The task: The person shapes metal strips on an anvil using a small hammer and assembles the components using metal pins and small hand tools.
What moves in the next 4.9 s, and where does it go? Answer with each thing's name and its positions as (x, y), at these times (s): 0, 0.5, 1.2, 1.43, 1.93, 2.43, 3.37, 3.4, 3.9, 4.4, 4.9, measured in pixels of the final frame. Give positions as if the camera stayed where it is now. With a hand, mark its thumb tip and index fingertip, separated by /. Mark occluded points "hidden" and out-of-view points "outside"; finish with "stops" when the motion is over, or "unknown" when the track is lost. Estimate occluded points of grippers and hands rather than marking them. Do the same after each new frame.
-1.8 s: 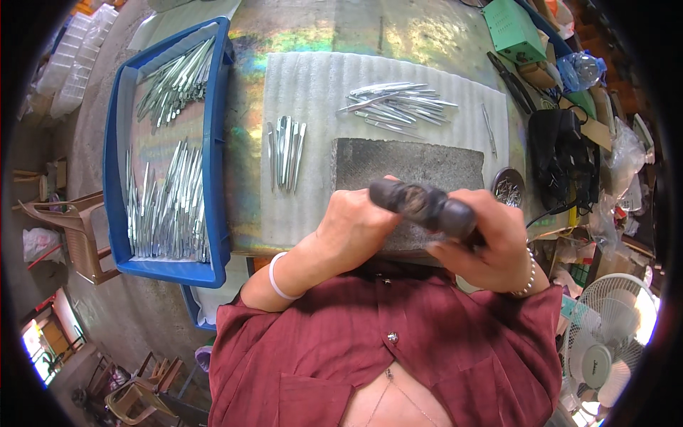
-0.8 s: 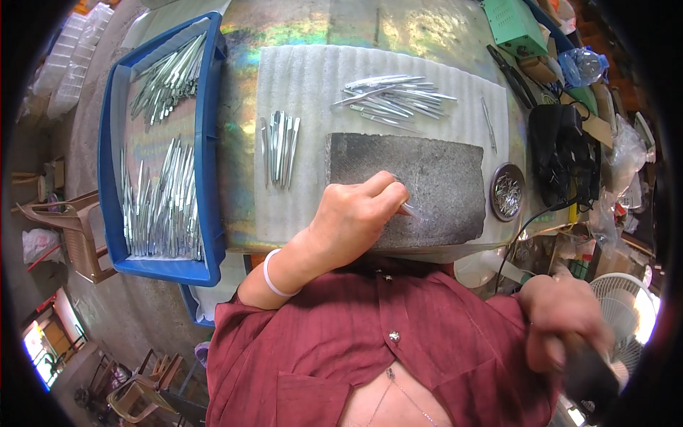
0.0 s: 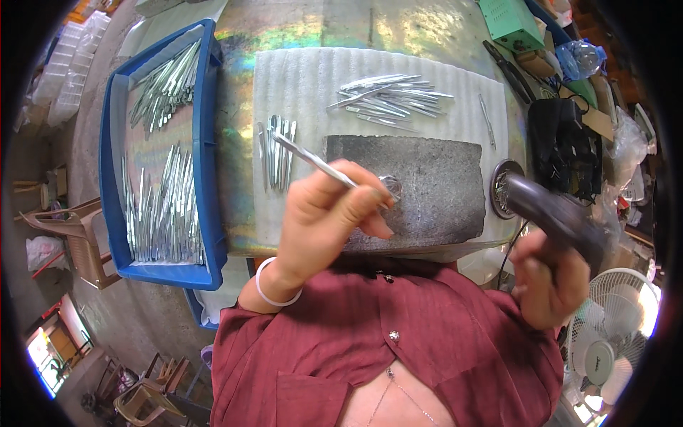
small ball-peen hammer with wooden handle: (553, 230) (445, 185) (433, 188) stops
tapered silver metal strip: (329, 170) (334, 162) (360, 197) (374, 189) (406, 216) (410, 219) (401, 246) (401, 247) (407, 241) (351, 199) (392, 218)
slim silver metal strip tool: (487, 121) (487, 121) (490, 105) (498, 170) (441, 201) (427, 205) (405, 247) (405, 248) (413, 241) (505, 135) (492, 121)
left hand: (374, 192)/(379, 192) (347, 167)/(367, 174) (373, 210)/(378, 190) (377, 205)/(389, 187) (403, 231)/(403, 214) (406, 236)/(404, 224) (416, 217)/(407, 223) (416, 217)/(408, 224) (425, 219)/(415, 221) (351, 200)/(347, 189) (371, 212)/(366, 210)
right hand: (533, 263)/(538, 234) (452, 211)/(452, 177) (494, 121)/(496, 111) (495, 164)/(494, 149) (419, 221)/(425, 206) (412, 229)/(418, 212) (416, 185)/(420, 202) (417, 186)/(421, 202) (426, 185)/(431, 202) (511, 95)/(511, 109) (423, 236)/(412, 207)

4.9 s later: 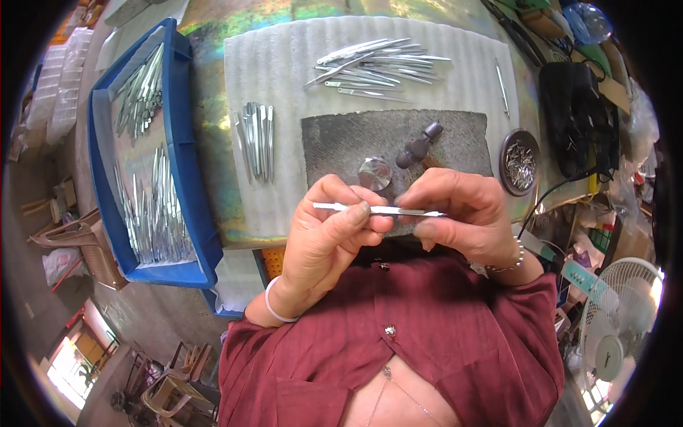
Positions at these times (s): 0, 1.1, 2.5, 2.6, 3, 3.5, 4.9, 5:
small ball-peen hammer with wooden handle: (427, 158) (427, 158) (427, 158) (427, 158) (427, 158) (427, 158) (476, 161) (532, 165)
tapered silver metal strip: (379, 210) (371, 245) (367, 252) (364, 253) (346, 259) (252, 196) hidden hidden
tapered silver metal strip: (338, 69) (338, 69) (338, 69) (338, 69) (338, 69) (338, 69) (280, 70) (292, 109)
left hand: (354, 204)/(349, 201) (374, 259)/(377, 241) (372, 257)/(378, 248) (373, 260)/(372, 250) (358, 271)/(349, 259) (249, 193)/(248, 179) (250, 114)/(245, 116) (236, 143)/(231, 139)
right hand: (416, 230)/(402, 197) (367, 217)/(361, 217) (364, 220)/(358, 220) (363, 221)/(354, 220) (353, 218)/(344, 220) (352, 249)/(342, 218) (474, 187)/(478, 164) (517, 175)/(522, 160)

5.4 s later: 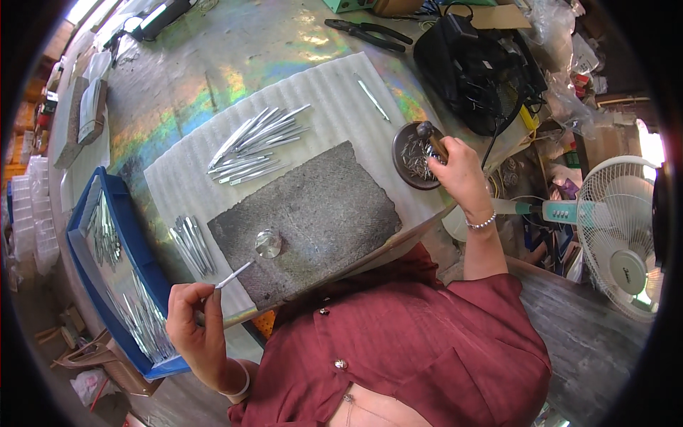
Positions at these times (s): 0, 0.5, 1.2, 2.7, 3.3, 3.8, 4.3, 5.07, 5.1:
small ball-peen hammer with wooden handle: (439, 147) (437, 143) (427, 164) (304, 237) (300, 219) (307, 220) (296, 257) (288, 263) (292, 261)
tapered silver metal strip: (229, 279) (228, 281) (210, 292) (217, 288) (217, 271) (229, 277) (271, 274) stops
left hand: (213, 295)/(208, 293) (239, 278)/(237, 270) (243, 284)/(244, 272) (256, 286)/(259, 278) (262, 257)/(260, 253) (267, 256)/(261, 253) (282, 269)/(274, 254) (278, 259)/(275, 252) (277, 259)/(273, 252)
right hand: (435, 157)/(442, 149) (434, 150)/(443, 150) (407, 178)/(410, 171) (292, 279)/(284, 251) (300, 243)/(289, 220) (306, 240)/(292, 218) (300, 286)/(268, 247) (312, 284)/(285, 263) (321, 278)/(294, 251)

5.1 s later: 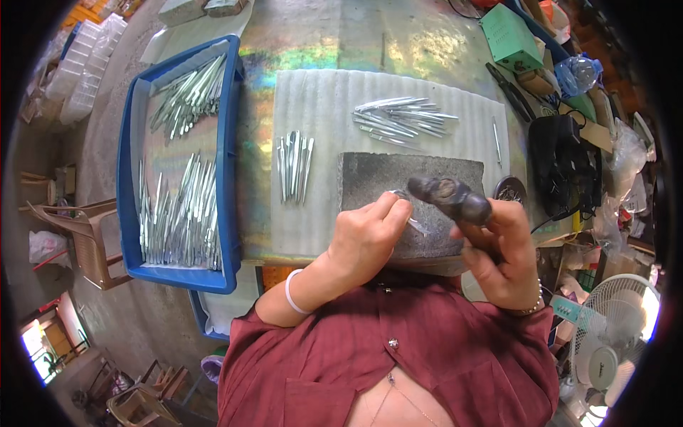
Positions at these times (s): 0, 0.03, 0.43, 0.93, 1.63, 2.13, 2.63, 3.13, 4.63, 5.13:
small ball-peen hammer with wooden handle: (465, 219) (469, 218) (495, 248) (571, 355) (513, 221) (464, 205) stops
slim silver metal strip tool: (496, 142) (496, 142) (496, 142) (496, 142) (496, 142) (496, 142) (500, 126) (436, 238) (404, 249) (409, 247)
tapered silver metal strip: (413, 222) (413, 221) (414, 222) (417, 222) (345, 184) (352, 174) (360, 215) (418, 217) (398, 251) (403, 248)
left hand: (394, 221)/(401, 212) (395, 219)/(402, 211) (386, 218)/(405, 210) (397, 219)/(404, 214) (383, 205)/(385, 204) (375, 186)/(378, 169) (375, 225)/(376, 208) (410, 232)/(417, 212) (409, 227)/(405, 230) (418, 226)/(410, 230)
right hand: (460, 246)/(464, 218) (470, 245)/(476, 212) (490, 270)/(492, 233) (520, 330)/(551, 292) (500, 247)/(508, 214) (482, 202)/(485, 181) (499, 140)/(504, 130) (440, 229)/(434, 221) (413, 197)/(421, 214) (423, 197)/(428, 215)

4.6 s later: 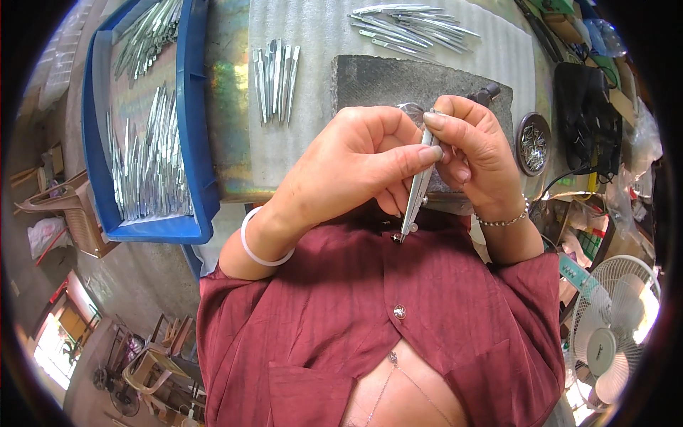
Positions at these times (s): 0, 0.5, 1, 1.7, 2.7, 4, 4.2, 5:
slim silver metal strip tool: (423, 181) (429, 179) (535, 89) (523, 78) stops
tapered silver metal strip: (414, 184) (420, 180) (375, 121) (438, 174) (412, 194) (406, 192) stops
left hand: (431, 152)/(424, 157) (442, 152)/(429, 157) (366, 114)/(368, 103) (427, 204)/(421, 190) (412, 207)/(412, 197) (407, 199)/(410, 190) stops
right hand: (437, 113)/(446, 136) (448, 115)/(454, 139) (536, 54)/(534, 62) (440, 174)/(433, 170) (410, 161)/(406, 164) (399, 155)/(398, 159) (399, 155)/(397, 159) unknown

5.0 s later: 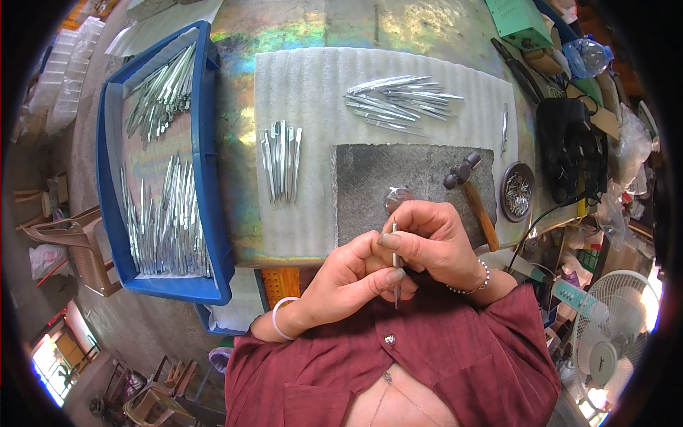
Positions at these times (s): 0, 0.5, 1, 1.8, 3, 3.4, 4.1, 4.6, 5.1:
small ball-peen hammer with wooden handle: (474, 199) (474, 199) (474, 199) (474, 199) (482, 202) (476, 202) (457, 212) (455, 212) (534, 183)
tapered silver metal strip: (396, 265) (395, 266) (394, 267) (293, 239) (269, 152) hidden hidden hidden hidden
tapered silver metal strip: hidden hidden hidden hidden hidden hidden (368, 85) (372, 59) (323, 223)
left hand: (397, 272)/(403, 258) (395, 271)/(400, 258) (395, 271)/(401, 259) (278, 231)/(289, 217) (276, 154)/(265, 141) (326, 131)/(325, 115) (358, 91)/(349, 86) (345, 84)/(338, 79) (321, 223)/(325, 213)

